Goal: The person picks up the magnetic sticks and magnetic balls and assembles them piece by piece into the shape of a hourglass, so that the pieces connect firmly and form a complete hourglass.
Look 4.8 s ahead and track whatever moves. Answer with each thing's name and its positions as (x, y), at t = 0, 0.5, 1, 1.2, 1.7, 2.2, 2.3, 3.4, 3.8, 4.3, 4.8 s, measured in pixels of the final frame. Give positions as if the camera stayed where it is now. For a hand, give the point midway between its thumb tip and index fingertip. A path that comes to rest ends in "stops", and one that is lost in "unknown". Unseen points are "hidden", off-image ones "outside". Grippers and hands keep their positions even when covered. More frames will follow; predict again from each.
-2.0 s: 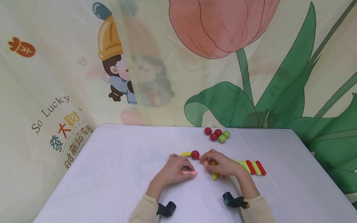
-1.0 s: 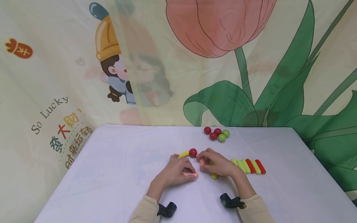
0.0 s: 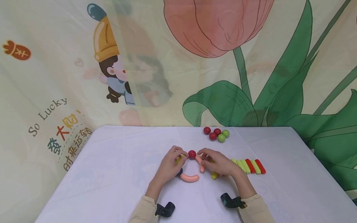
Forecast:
ring of curved magnetic sticks and balls: (190, 167) (190, 166) (190, 166) (190, 166) (190, 166) (190, 166) (190, 166) (190, 166) (190, 166) (193, 161) (190, 156)
green magnetic ball: (221, 138) (221, 138) (221, 138) (221, 138) (221, 138) (224, 146) (225, 148) (222, 142) (218, 142) (213, 145) (207, 148)
left hand: (187, 159) (182, 156) (182, 157) (182, 157) (182, 157) (181, 158) (181, 158) (186, 152) (197, 164) (198, 173) (194, 166)
right hand: (198, 161) (205, 153) (215, 146) (217, 145) (219, 141) (221, 144) (221, 146) (218, 142) (215, 143) (209, 146) (205, 148)

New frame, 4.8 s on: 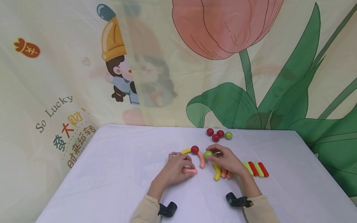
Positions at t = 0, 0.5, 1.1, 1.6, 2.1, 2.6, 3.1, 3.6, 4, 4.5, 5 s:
green magnetic ball: (208, 155) (203, 158) (198, 161) (198, 162) (198, 163) (197, 165) (198, 168) (198, 169) stops
left hand: (194, 172) (193, 169) (192, 168) (192, 167) (191, 167) (190, 169) (191, 171) (191, 172) (193, 173) (194, 172) (184, 154)
right hand: (206, 155) (201, 157) (198, 161) (197, 162) (197, 163) (201, 157) stops

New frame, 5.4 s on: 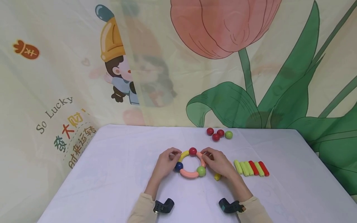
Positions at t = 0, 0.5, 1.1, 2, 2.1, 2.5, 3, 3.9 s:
short red magnetic stick: (264, 168) (264, 168) (264, 168) (264, 168) (264, 168) (265, 169) (262, 162) (243, 156)
right hand: (201, 156) (207, 153) (249, 151) (259, 164) (259, 165) (260, 164) (258, 158) (242, 152)

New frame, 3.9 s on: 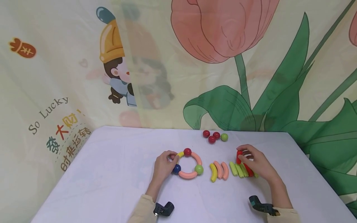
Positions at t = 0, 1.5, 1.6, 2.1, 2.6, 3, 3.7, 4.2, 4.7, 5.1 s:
green magnetic ball: (199, 170) (199, 170) (199, 170) (199, 170) (199, 170) (199, 170) (200, 170) (197, 163) (197, 162) (194, 156)
short red magnetic stick: (239, 157) (209, 159) (208, 160) (203, 161) (201, 163) (201, 163) (202, 163) (197, 155) (197, 154) (194, 148)
right hand: (237, 154) (208, 158) (207, 158) (202, 161) (200, 162) (200, 161) (221, 153) (232, 155) (237, 159) (243, 161)

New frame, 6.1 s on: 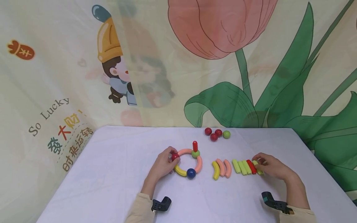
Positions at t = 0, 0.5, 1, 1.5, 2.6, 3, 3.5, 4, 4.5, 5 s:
short lime green magnetic stick: (258, 167) (258, 163) (252, 157) (246, 156) (231, 157) (226, 157) (219, 159) (213, 160) (209, 161) (204, 165)
right hand: (253, 164) (254, 160) (249, 154) (243, 152) (230, 152) (225, 154) (218, 156) (213, 158) (208, 160) (203, 164)

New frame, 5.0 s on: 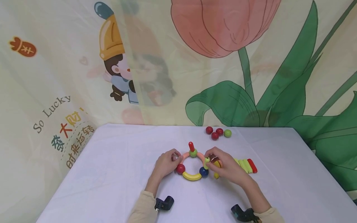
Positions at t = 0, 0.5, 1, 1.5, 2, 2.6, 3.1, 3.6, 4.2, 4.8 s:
green magnetic ball: (193, 153) (193, 153) (189, 156) (189, 158) (189, 159) (182, 157) (179, 157) (179, 162) (180, 171) (179, 171)
short red magnetic stick: (191, 147) (191, 147) (186, 150) (187, 152) (186, 153) (180, 151) (180, 154) (180, 156) (180, 164) (181, 164)
short lime green magnetic stick: (206, 164) (205, 165) (205, 164) (207, 164) (207, 165) (202, 153) (199, 149) (197, 151) (194, 153) (193, 153)
short red magnetic stick: (253, 165) (253, 165) (253, 165) (253, 165) (253, 165) (253, 165) (253, 165) (253, 165) (254, 166) (252, 158)
left hand: (181, 158) (182, 155) (183, 156) (188, 158) (188, 160) (183, 157) (182, 158) stops
right hand: (205, 163) (203, 164) (204, 164) (205, 163) (205, 164) (223, 155) (241, 156) (247, 162) (249, 162) (248, 153)

